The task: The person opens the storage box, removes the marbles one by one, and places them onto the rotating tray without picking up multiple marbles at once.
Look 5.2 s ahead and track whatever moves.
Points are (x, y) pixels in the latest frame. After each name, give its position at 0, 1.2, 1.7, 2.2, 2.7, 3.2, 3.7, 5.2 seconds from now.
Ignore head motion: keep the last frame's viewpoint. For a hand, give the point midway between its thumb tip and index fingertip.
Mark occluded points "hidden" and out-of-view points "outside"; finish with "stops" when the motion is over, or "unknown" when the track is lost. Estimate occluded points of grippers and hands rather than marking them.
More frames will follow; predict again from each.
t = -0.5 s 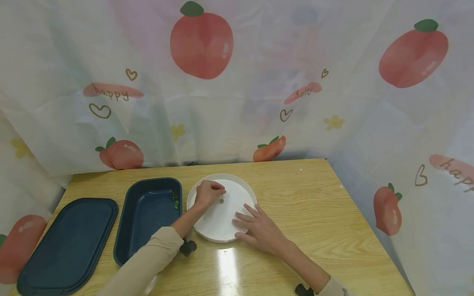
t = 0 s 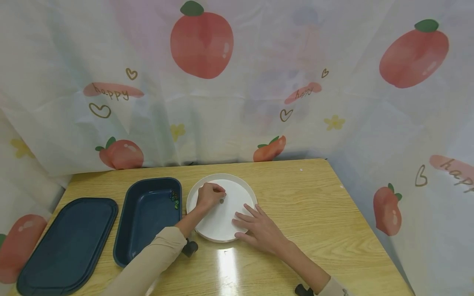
left hand: (234, 193) (233, 189) (223, 177) (197, 174) (180, 179) (179, 188) (180, 191) (181, 182)

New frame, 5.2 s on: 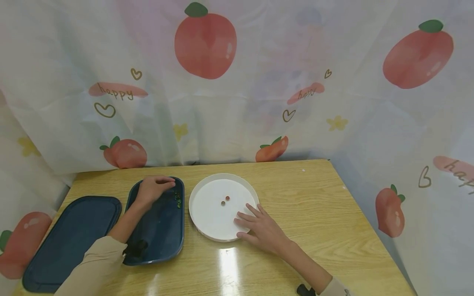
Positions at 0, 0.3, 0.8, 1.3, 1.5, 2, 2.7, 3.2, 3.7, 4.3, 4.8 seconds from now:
blue glass marble: (175, 183) (186, 182) (210, 183) (221, 188) (223, 191) (224, 196) stops
left hand: (183, 182) (194, 180) (217, 182) (230, 187) (231, 190) (232, 194) (232, 196) (231, 196) (227, 184) (194, 181) (182, 188)

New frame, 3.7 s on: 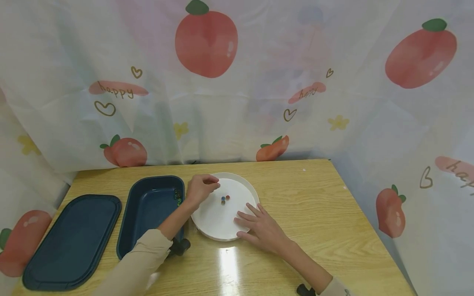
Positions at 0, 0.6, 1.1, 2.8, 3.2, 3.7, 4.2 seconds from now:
light green glass marble: hidden hidden hidden (175, 186) (188, 179) (212, 181) (222, 186)
left hand: (227, 183) (194, 180) (182, 187) (183, 184) (196, 178) (220, 180) (230, 185)

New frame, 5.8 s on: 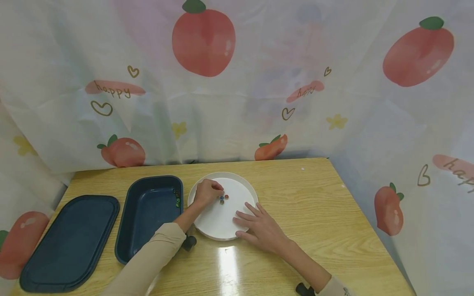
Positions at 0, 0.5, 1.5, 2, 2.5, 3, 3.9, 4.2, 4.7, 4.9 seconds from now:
dark green glass marble: hidden hidden hidden hidden hidden hidden (173, 189) (169, 183) (177, 176) (188, 176)
left hand: (231, 191) (231, 189) (201, 174) (183, 183) (182, 187) (184, 189) (182, 188) (178, 182) (184, 175) (195, 175)

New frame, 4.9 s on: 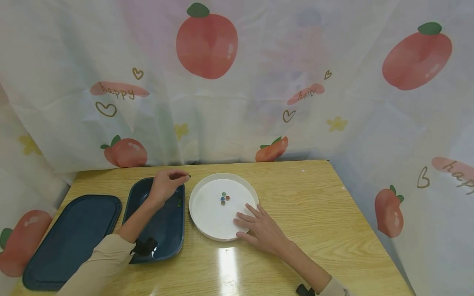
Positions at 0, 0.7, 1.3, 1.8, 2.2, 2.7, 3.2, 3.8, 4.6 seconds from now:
dark green glass marble: (190, 176) (212, 181) (220, 187) (220, 193) stops
left hand: (197, 176) (220, 180) (229, 186) (228, 192) (229, 194) (230, 195) (228, 192) (224, 183) (192, 176)

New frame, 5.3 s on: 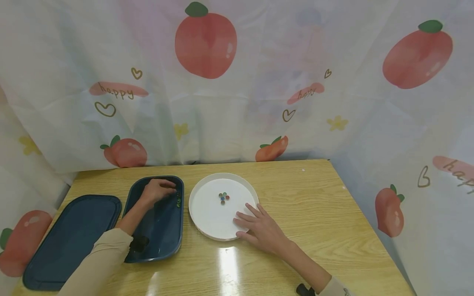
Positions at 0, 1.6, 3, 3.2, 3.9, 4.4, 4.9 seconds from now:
dark glass marble: hidden (174, 184) (217, 184) (218, 184) (222, 189) stops
left hand: (184, 188) (183, 183) (225, 182) (227, 183) (230, 188) stops

